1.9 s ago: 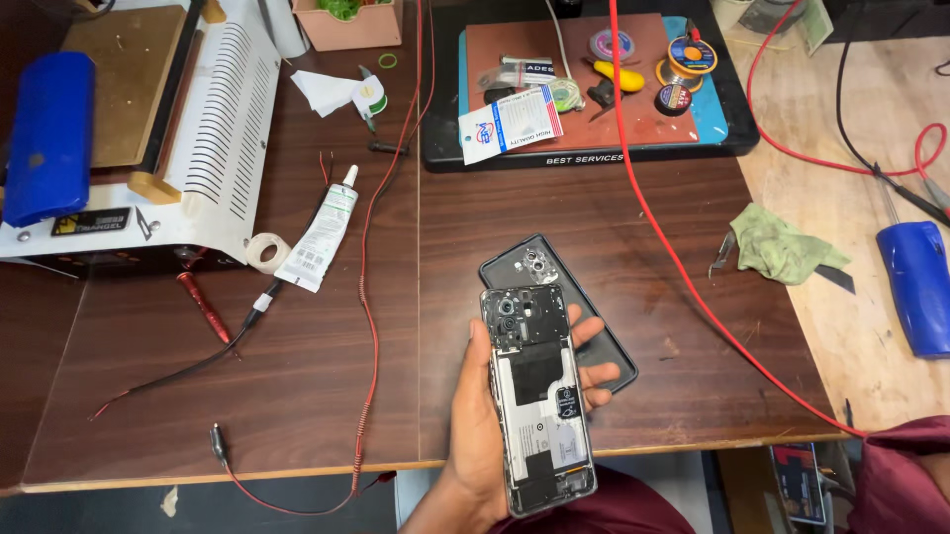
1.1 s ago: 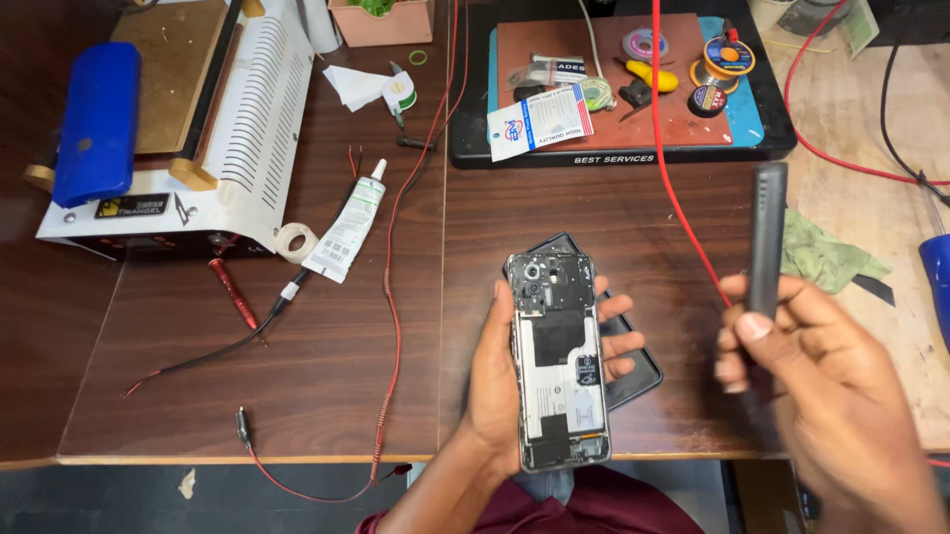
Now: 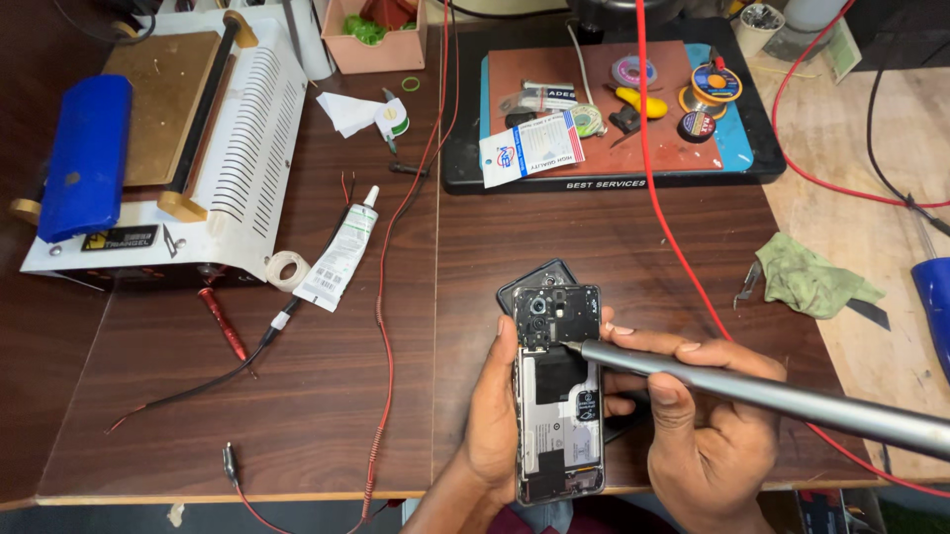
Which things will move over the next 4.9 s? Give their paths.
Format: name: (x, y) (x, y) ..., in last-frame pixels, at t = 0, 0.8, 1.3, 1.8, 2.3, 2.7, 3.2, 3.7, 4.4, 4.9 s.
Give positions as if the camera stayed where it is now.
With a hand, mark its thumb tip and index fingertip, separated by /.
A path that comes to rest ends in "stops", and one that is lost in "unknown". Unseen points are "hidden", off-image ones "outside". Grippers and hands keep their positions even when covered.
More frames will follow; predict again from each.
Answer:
smartphone with exposed internals: (560, 392) (558, 422) (540, 418) (516, 414) (487, 417) (477, 417) (474, 417) (479, 414) (479, 417) (470, 412)
gray electric screwdriver: (772, 395) (732, 412) (712, 406) (682, 399) (644, 396) (593, 381) (593, 381) (591, 388) (588, 389) (602, 388)
left hand: (500, 315)/(607, 314) (503, 345)/(594, 339) (472, 336)/(585, 330) (448, 337)/(561, 327) (424, 345)/(533, 339) (418, 349)/(524, 363) (420, 347)/(524, 367) (425, 350)/(528, 364) (421, 352)/(530, 368) (410, 345)/(516, 338)
right hand: (657, 376)/(693, 351) (642, 387)/(683, 371) (624, 387)/(662, 371) (625, 384)/(665, 373) (581, 377)/(617, 364) (531, 372)/(568, 353) (521, 366)/(560, 348) (526, 368)/(566, 353) (527, 369)/(565, 354) (560, 373)/(601, 364)

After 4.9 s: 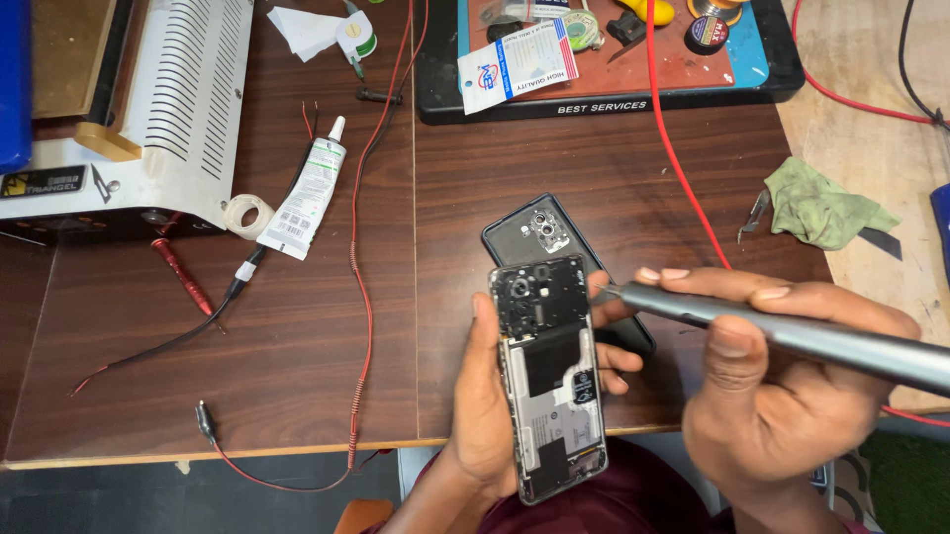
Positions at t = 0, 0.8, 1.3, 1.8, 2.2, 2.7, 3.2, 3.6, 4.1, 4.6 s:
smartphone with exposed internals: (549, 377) (549, 368) (560, 368) (564, 371) (569, 369) (573, 370) (573, 369) (572, 360) (582, 356) (593, 360)
gray electric screwdriver: (787, 334) (777, 292) (793, 288) (800, 279) (814, 275) (826, 273) (838, 273) (842, 281) (841, 296) (845, 295)
left hand: (466, 294)/(598, 282) (466, 281)/(598, 271) (475, 279)/(609, 265) (480, 280)/(614, 269) (480, 280)/(620, 270) (484, 280)/(624, 269) (483, 278)/(624, 266) (482, 272)/(618, 251) (493, 268)/(637, 272) (502, 268)/(653, 278)
right hand: (718, 316)/(773, 300) (688, 277)/(738, 261) (691, 267)/(745, 258) (706, 260)/(759, 256) (720, 258)/(771, 255) (732, 257)/(783, 251) (744, 259)/(795, 249) (727, 270)/(781, 253) (727, 299)/(772, 261) (722, 300)/(770, 257)

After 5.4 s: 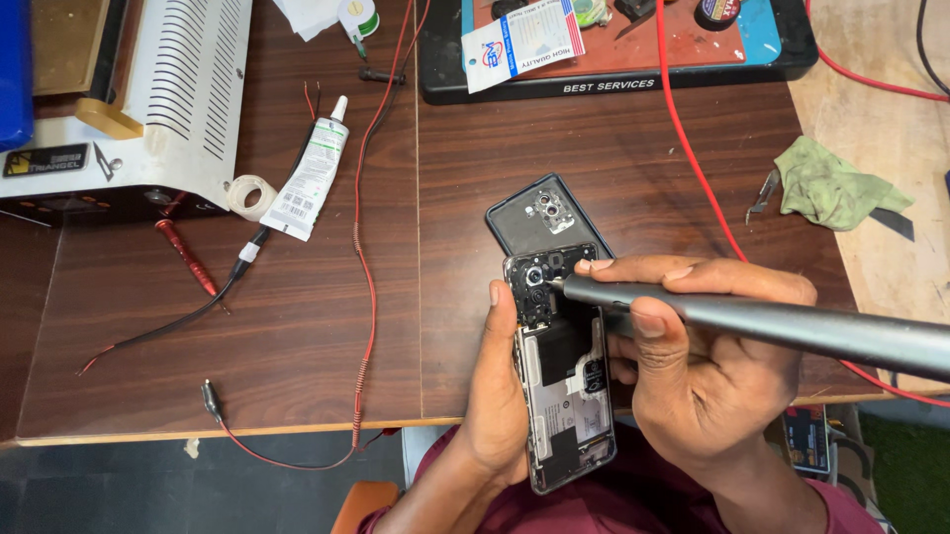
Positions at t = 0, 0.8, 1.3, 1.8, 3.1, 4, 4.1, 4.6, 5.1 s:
smartphone with exposed internals: (561, 366) (563, 368) (560, 367) (546, 359) (575, 366) stops
gray electric screwdriver: (764, 319) (766, 310) (761, 311) (776, 289) (780, 298) (791, 287) (791, 287) (795, 280) (790, 291)
left hand: (485, 284)/(620, 303) (483, 282)/(624, 299) (479, 283)/(620, 301) (462, 278)/(589, 252) (505, 279)/(635, 293) (499, 286)/(641, 308) (500, 285)/(641, 305) (501, 274)/(644, 290) (503, 278)/(646, 292)
right hand: (647, 308)/(699, 281) (658, 303)/(707, 272) (664, 304)/(712, 277) (677, 275)/(727, 260) (665, 281)/(718, 257) (687, 276)/(738, 260) (691, 274)/(742, 258) (702, 275)/(750, 255) (698, 288)/(745, 264)

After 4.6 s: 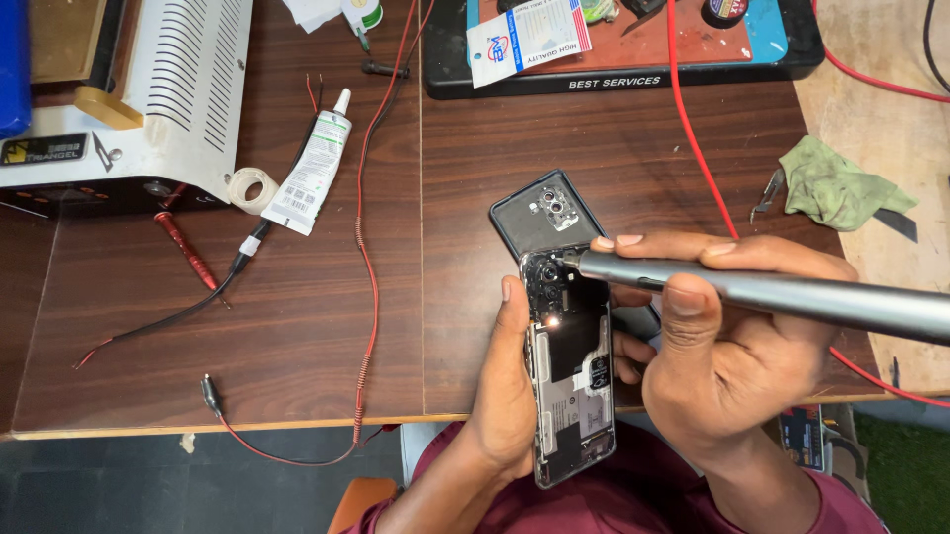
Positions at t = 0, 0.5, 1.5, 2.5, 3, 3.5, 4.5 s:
gray electric screwdriver: (772, 292) (767, 303) (769, 306) (782, 299) (746, 359) (750, 365) (750, 350)
left hand: (495, 277)/(634, 295) (497, 282)/(635, 297) (503, 283)/(642, 302) (474, 274)/(603, 257) (481, 272)/(611, 256) stops
right hand: (684, 285)/(731, 267) (680, 299)/(726, 275) (681, 292)/(726, 271) (680, 282)/(730, 272) (638, 349)/(692, 309) (632, 351)/(685, 316) (632, 331)/(672, 303)

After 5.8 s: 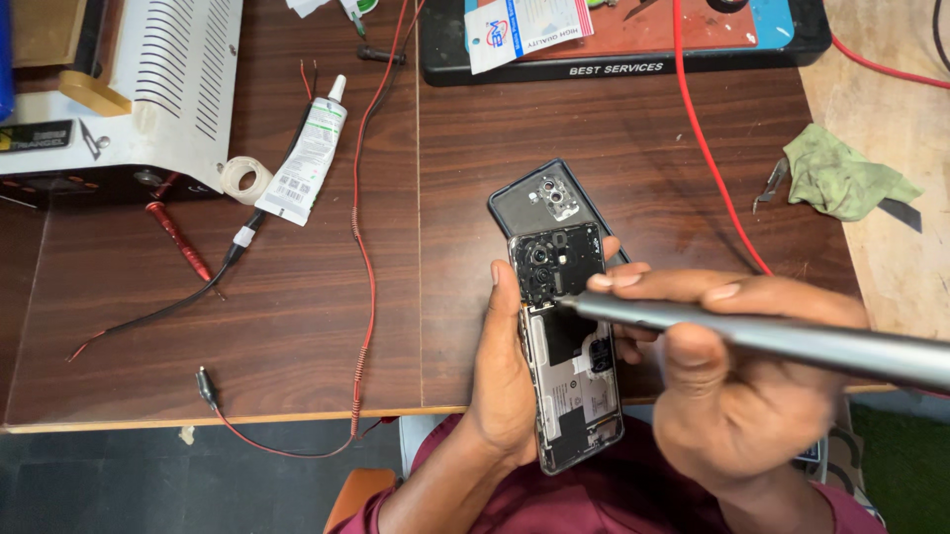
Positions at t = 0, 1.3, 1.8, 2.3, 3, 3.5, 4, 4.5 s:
smartphone with exposed internals: (566, 347) (567, 351) (553, 343) (535, 304) (526, 251) (536, 242) (549, 197) (534, 289)
gray electric screwdriver: (767, 335) (754, 350) (783, 314) (737, 197) (821, 215) (845, 214) (844, 237) (791, 239)
left hand: (490, 261)/(613, 245) (488, 266)/(612, 249) (479, 260)/(597, 239) (517, 217)/(569, 236) (555, 288)/(558, 152) (544, 255)/(569, 191) (584, 249)/(534, 176) (445, 214)/(573, 196)
right hand: (677, 332)/(733, 295) (641, 332)/(693, 301) (710, 300)/(758, 278) (677, 263)/(677, 249) (772, 256)/(769, 239) (781, 259)/(767, 235) (777, 264)/(778, 239) (809, 229)/(792, 206)

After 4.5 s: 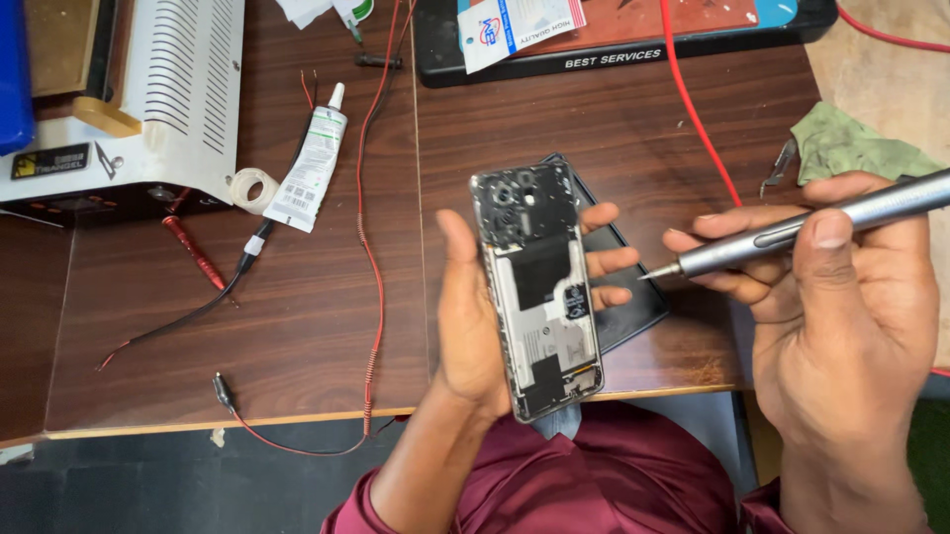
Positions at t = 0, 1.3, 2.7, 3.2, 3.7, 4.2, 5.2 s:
smartphone with exposed internals: (537, 291) (588, 345) (581, 297) (579, 299) (575, 312) (574, 333) (596, 345)
gray electric screwdriver: (809, 227) (769, 294) (790, 193) (804, 207) (834, 205) (789, 215) (790, 246)
left hand: (442, 216)/(575, 192) (521, 247)/(605, 208) (497, 180)/(609, 160) (499, 184)/(609, 160) (485, 201)/(618, 183) (488, 223)/(621, 235) (521, 232)/(645, 255)
right hand: (829, 216)/(808, 192) (679, 284)/(708, 249) (668, 203)/(693, 186) (736, 203)/(768, 182) (740, 191)/(773, 188) (702, 218)/(740, 195) (680, 242)/(717, 223)

